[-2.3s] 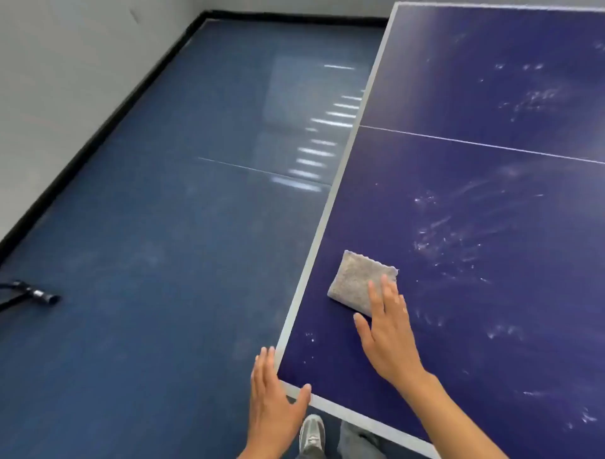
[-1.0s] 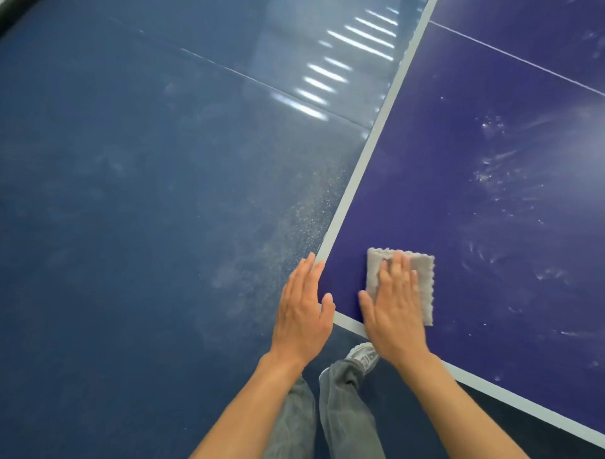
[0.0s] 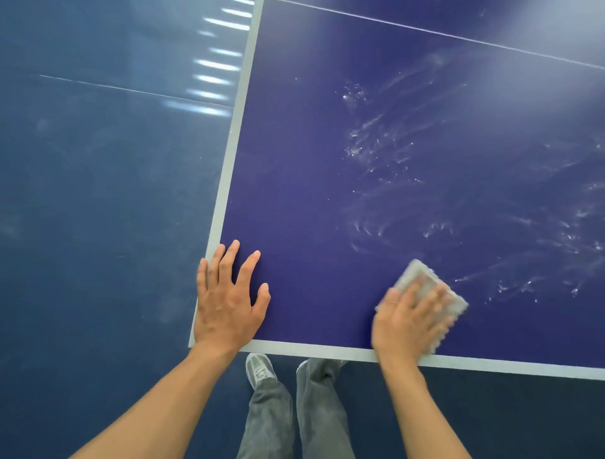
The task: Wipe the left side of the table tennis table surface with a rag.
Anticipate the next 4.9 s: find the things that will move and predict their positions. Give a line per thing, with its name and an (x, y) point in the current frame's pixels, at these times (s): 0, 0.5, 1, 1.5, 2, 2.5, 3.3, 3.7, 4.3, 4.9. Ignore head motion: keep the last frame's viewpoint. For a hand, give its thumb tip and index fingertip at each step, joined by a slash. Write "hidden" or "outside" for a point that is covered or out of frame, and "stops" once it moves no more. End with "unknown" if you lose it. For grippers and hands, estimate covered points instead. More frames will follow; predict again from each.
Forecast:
folded gray rag: (422, 306) (421, 273) (387, 267) (334, 244) (296, 175) (302, 175) (384, 129) (325, 120) (322, 68) (315, 40)
left hand: (261, 283)/(249, 253) (262, 284)/(251, 254) (253, 279)/(244, 251) (247, 275)/(238, 250) (247, 260)/(236, 234) (247, 246)/(238, 222) (280, 180)/(273, 159) (280, 179)/(273, 158) (280, 183)/(274, 159) (280, 184)/(276, 159)
right hand: (398, 290)/(421, 279) (399, 262)/(425, 247) (362, 275)/(375, 244) (312, 257)/(312, 229) (279, 187)/(275, 162) (284, 187)/(282, 160) (362, 125)/(380, 108) (308, 128)/(307, 104) (300, 68)/(309, 44) (296, 42)/(305, 17)

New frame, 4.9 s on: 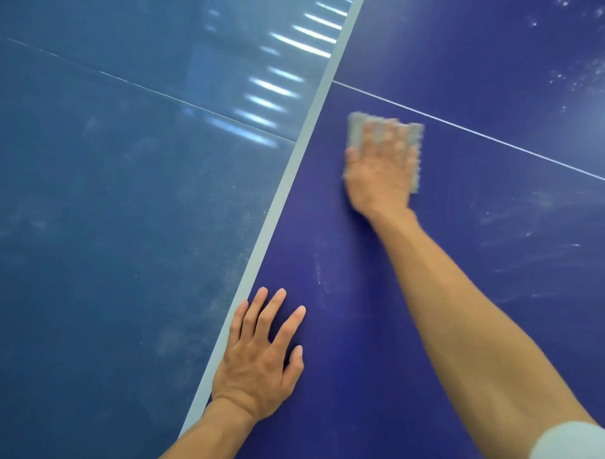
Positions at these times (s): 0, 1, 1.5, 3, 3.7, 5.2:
folded gray rag: (384, 153) (281, 258) (385, 243) (262, 380) outside outside
left hand: (294, 345)/(297, 307) (268, 327)/(246, 297) (271, 333)/(257, 298) (185, 452)/(188, 416) (176, 382)/(197, 359) outside/(334, 431)
right hand: (359, 153)/(378, 121) (251, 261)/(260, 222) (357, 233)/(387, 211) (236, 406)/(233, 362) outside/(399, 457) outside

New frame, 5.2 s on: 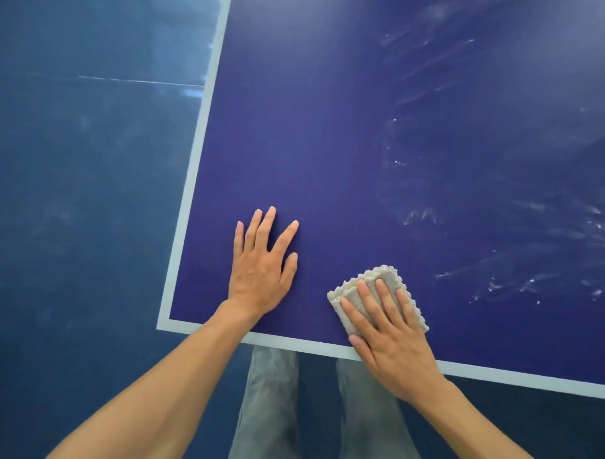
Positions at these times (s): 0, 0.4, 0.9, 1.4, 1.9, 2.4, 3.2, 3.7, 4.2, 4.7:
folded gray rag: (378, 310) (435, 225) (450, 186) (454, 175) (422, 202) (305, 258) (327, 291) (376, 214) (417, 102) (465, 74)
left hand: (289, 252)/(289, 223) (307, 241)/(294, 208) (307, 239)/(294, 208) (306, 240)/(293, 212) (304, 159)/(299, 135) (260, 165)/(275, 149) (241, 199)/(245, 174) (319, 162)/(318, 136) (325, 139)/(318, 115) (324, 141)/(319, 116)
right hand: (357, 330)/(351, 294) (406, 225)/(428, 195) (422, 190)/(438, 161) (425, 184)/(437, 150) (399, 215)/(402, 183) (290, 281)/(278, 249) (312, 316)/(296, 286) (352, 228)/(353, 195) (387, 101)/(409, 75) (438, 62)/(465, 48)

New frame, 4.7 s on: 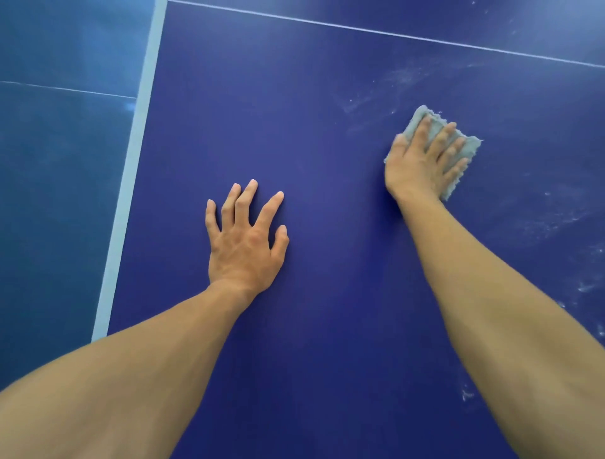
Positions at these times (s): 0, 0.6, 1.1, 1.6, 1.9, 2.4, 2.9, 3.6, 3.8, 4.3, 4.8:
folded gray rag: (433, 151) (428, 93) (426, 97) (263, 124) (375, 94) (360, 104) (366, 272) (174, 345) (278, 421) (291, 307) outside
left hand: (279, 227)/(272, 194) (278, 227)/(271, 195) (278, 226)/(270, 196) (277, 226)/(271, 193) (277, 226)/(272, 195) (277, 226)/(273, 195) (279, 227)/(272, 194) (131, 414)/(107, 398) (150, 438)/(124, 417) outside/(194, 435) (360, 436)/(342, 403)
right hand: (404, 137)/(432, 120) (396, 79)/(426, 61) (397, 98)/(417, 68) (243, 145)/(232, 115) (348, 95)/(361, 65) (336, 107)/(343, 74) (341, 285)/(344, 247) (163, 390)/(137, 359) outside/(246, 429) (265, 332)/(256, 291) outside

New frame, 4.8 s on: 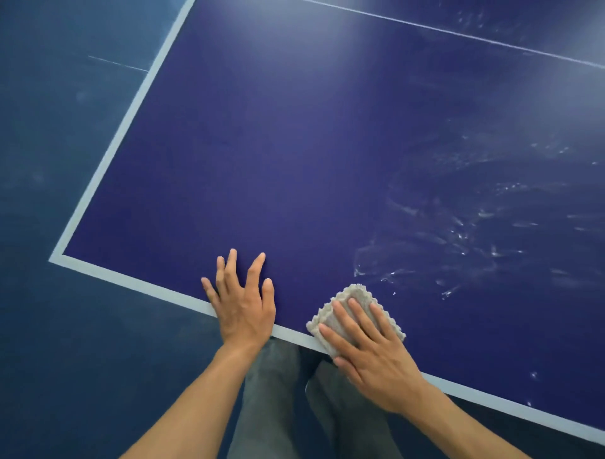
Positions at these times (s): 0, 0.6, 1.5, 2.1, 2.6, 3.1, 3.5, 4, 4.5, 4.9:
folded gray rag: (355, 330) (322, 272) (417, 209) (430, 183) (386, 133) (462, 47) (464, 76) (362, 133) (354, 122) (395, 169)
left hand: (261, 280)/(255, 257) (268, 278)/(257, 255) (279, 232)/(267, 213) (317, 158)/(309, 139) (317, 161)/(308, 140) (321, 158)/(307, 142) (321, 157)/(307, 143) (321, 156)/(308, 142) (315, 149)/(306, 132) (238, 243)/(229, 224)
right hand: (338, 352)/(324, 319) (307, 297)/(293, 268) (399, 222)/(391, 199) (411, 198)/(402, 174) (366, 147)/(364, 123) (442, 39)/(461, 29) (444, 77)/(453, 57) (352, 149)/(341, 130) (338, 136)/(330, 113) (377, 175)/(379, 147)

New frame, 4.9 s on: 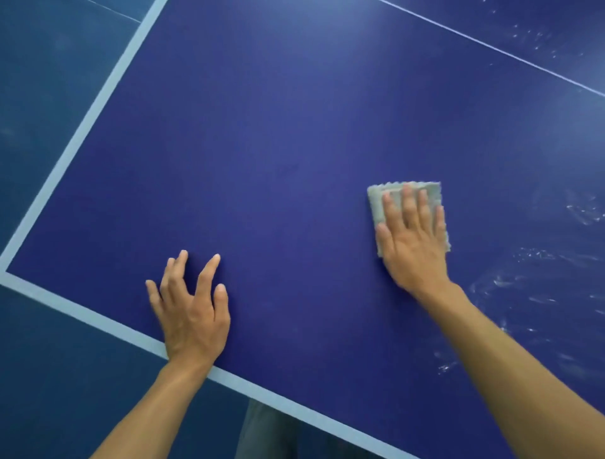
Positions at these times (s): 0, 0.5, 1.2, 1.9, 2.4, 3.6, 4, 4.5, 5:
folded gray rag: (408, 220) (300, 347) (379, 427) (470, 305) (520, 307) (571, 338) (490, 281) (526, 236) (577, 327)
left hand: (214, 286)/(207, 259) (201, 295)/(196, 268) (259, 362)/(252, 331) (322, 365)/(308, 335) (323, 365)/(307, 334) (430, 304)/(425, 274) (435, 306)/(423, 273) (426, 311)/(412, 281) (345, 333)/(326, 311)
right hand: (386, 223)/(393, 190) (284, 370)/(269, 337) (359, 448)/(347, 410) (444, 316)/(444, 278) (491, 302)/(511, 270) (543, 346)/(542, 308) (469, 300)/(466, 262) (497, 233)/(513, 204) (542, 327)/(551, 292)

